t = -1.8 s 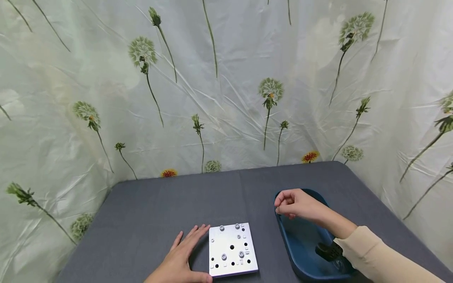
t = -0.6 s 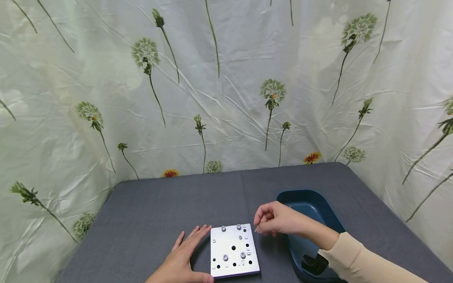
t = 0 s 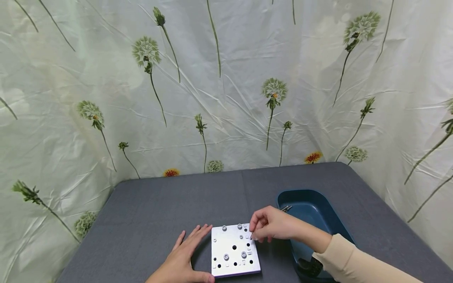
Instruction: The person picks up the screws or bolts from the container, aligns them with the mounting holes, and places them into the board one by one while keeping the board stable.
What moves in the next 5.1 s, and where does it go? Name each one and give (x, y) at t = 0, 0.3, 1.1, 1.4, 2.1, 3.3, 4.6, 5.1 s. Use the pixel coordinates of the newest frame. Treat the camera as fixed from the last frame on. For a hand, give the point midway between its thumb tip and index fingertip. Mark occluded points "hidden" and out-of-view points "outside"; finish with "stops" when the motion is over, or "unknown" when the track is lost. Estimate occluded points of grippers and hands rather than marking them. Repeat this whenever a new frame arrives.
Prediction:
right hand: (250, 238) (247, 243) (245, 248) (245, 248) (246, 248) (258, 226) (277, 212) (282, 208)

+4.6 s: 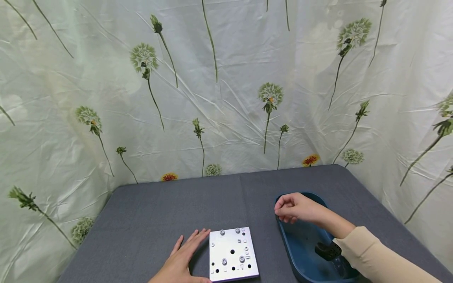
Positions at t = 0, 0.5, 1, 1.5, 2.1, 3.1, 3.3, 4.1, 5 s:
right hand: (274, 215) (280, 211) (286, 210) (286, 215) (285, 216) (287, 219) (287, 219) (286, 220) (290, 219)

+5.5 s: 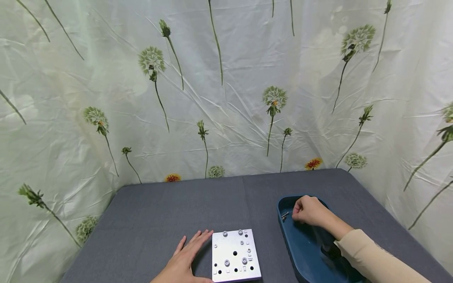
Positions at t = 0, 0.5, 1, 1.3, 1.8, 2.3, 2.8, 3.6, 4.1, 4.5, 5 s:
small silver screw: (292, 218) (288, 214) (281, 215) (277, 215) (270, 218) (261, 223) (255, 226) (247, 232) stops
right hand: (295, 219) (289, 216) (280, 216) (275, 215) (267, 219) (259, 223) (252, 225) (244, 232) (243, 235) stops

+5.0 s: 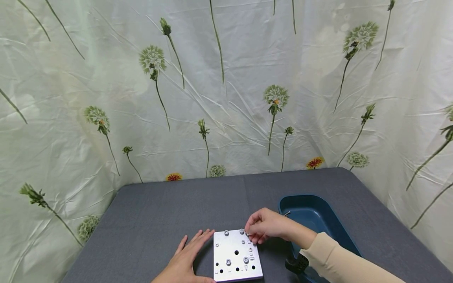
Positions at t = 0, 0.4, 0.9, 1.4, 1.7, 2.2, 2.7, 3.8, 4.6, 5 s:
right hand: (243, 235) (244, 235) (247, 231) (255, 223) (260, 220) (269, 216) (280, 211) (290, 210) (289, 215) (291, 218)

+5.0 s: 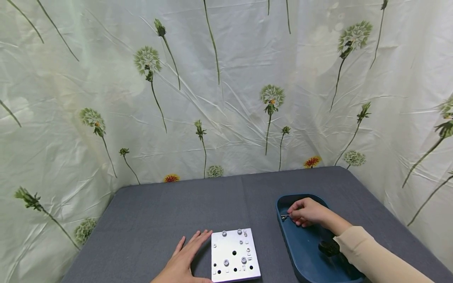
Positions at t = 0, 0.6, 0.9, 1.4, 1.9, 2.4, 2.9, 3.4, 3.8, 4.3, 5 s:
small silver screw: (287, 215) (288, 217) (289, 217) (288, 217) (289, 217) (289, 217) (290, 217) (289, 216) (288, 214) (281, 212) (270, 217)
right hand: (289, 217) (290, 220) (290, 220) (290, 221) (290, 221) (291, 221) (291, 220) (290, 217) (287, 215) (280, 212) (268, 215)

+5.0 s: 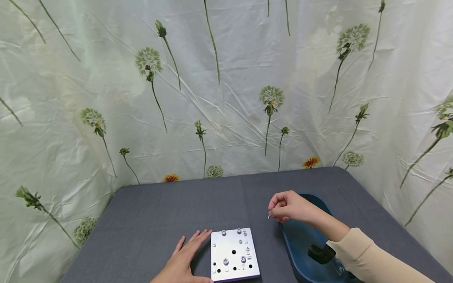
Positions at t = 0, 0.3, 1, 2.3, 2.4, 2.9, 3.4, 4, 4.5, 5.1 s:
small silver screw: (269, 216) (261, 223) (248, 244) (250, 261) stops
right hand: (267, 215) (258, 222) (245, 245) (247, 263) (247, 262) (246, 261) (247, 260) (247, 259) (247, 260) (254, 236)

